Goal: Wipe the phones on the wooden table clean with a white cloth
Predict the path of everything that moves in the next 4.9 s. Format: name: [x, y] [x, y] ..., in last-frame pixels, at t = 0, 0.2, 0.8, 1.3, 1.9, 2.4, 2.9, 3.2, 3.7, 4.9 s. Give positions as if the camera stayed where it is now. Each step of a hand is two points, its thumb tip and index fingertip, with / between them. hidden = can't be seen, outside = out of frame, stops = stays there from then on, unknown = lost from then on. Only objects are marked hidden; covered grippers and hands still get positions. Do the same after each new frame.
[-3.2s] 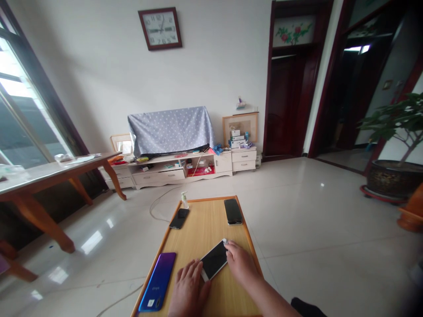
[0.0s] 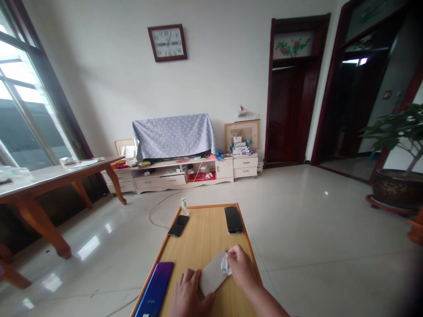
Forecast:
small white cloth: [225, 264] [223, 266] [216, 266] hidden hidden hidden hidden hidden hidden hidden
left hand: [210, 296]/[203, 274] [210, 299]/[202, 274] [210, 295]/[201, 274] [206, 295]/[202, 274] [204, 295]/[202, 274] [203, 293]/[202, 275] [203, 292]/[202, 276] [201, 292]/[202, 276] [203, 292]/[202, 276] [205, 298]/[201, 275]
right hand: [229, 253]/[230, 256] [227, 260]/[226, 261] [216, 278]/[212, 267] [208, 287]/[206, 273] [207, 284]/[202, 272] [205, 282]/[200, 271] [205, 279]/[199, 270] [203, 283]/[197, 274] [204, 282]/[199, 272] [217, 270]/[214, 264]

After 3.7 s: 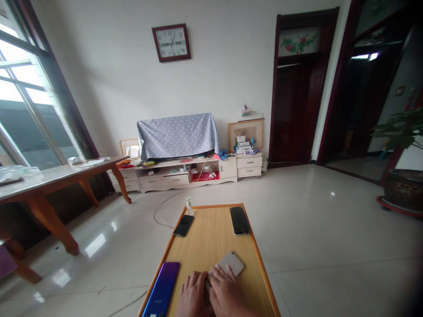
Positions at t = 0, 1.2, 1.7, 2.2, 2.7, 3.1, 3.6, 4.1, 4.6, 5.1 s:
small white cloth: hidden hidden hidden hidden hidden hidden [223, 282] [224, 272] [222, 271] [220, 270]
right hand: [213, 284]/[207, 273] [226, 272]/[222, 265] [225, 278]/[220, 273] [226, 282]/[223, 274] [220, 291]/[219, 276] [215, 299]/[218, 279] [221, 288]/[221, 273] [222, 279]/[222, 268] [224, 274]/[222, 267] [221, 277]/[218, 269]

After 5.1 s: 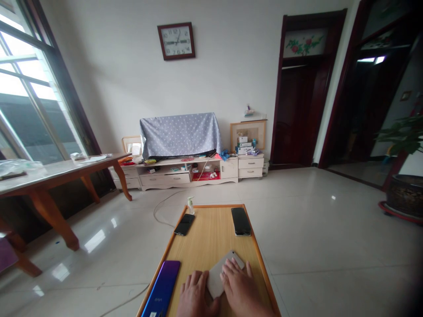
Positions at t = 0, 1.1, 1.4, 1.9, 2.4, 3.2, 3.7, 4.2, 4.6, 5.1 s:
small white cloth: [222, 270] [227, 262] [211, 282] [221, 268] [222, 265] [216, 275] [212, 282] hidden hidden hidden
right hand: [223, 277]/[220, 269] [227, 266]/[225, 257] [215, 283]/[209, 272] [222, 273]/[219, 261] [222, 270]/[221, 260] [216, 281]/[211, 272] [213, 288]/[208, 277] [214, 290]/[210, 279] [225, 276]/[220, 271] [227, 278]/[222, 274]

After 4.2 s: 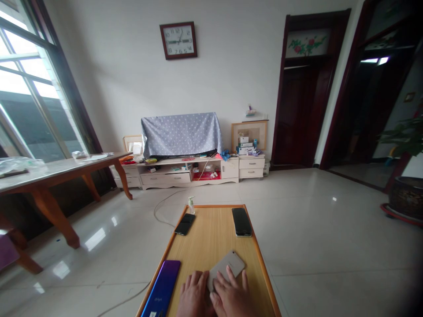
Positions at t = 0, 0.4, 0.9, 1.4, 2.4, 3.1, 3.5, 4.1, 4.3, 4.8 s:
right hand: [214, 291]/[211, 280] [226, 277]/[221, 272] [228, 279]/[223, 275] [227, 282]/[223, 278] [220, 292]/[217, 281] [225, 286]/[223, 276] [219, 294]/[216, 283] [219, 295]/[216, 284] [224, 288]/[221, 278] [224, 289]/[221, 278]

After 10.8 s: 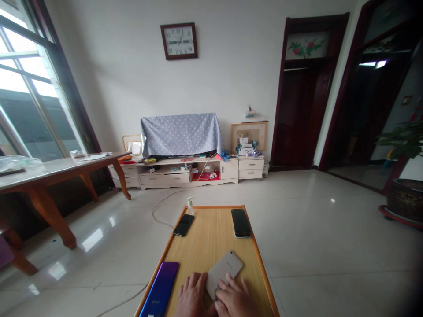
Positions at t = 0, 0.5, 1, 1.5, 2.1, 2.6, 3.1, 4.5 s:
right hand: [219, 305]/[213, 302] [218, 305]/[212, 299] [218, 305]/[212, 300] [218, 305]/[212, 299] [218, 305]/[212, 299] [217, 305]/[211, 297] [217, 305]/[211, 297] [220, 285]/[215, 281]

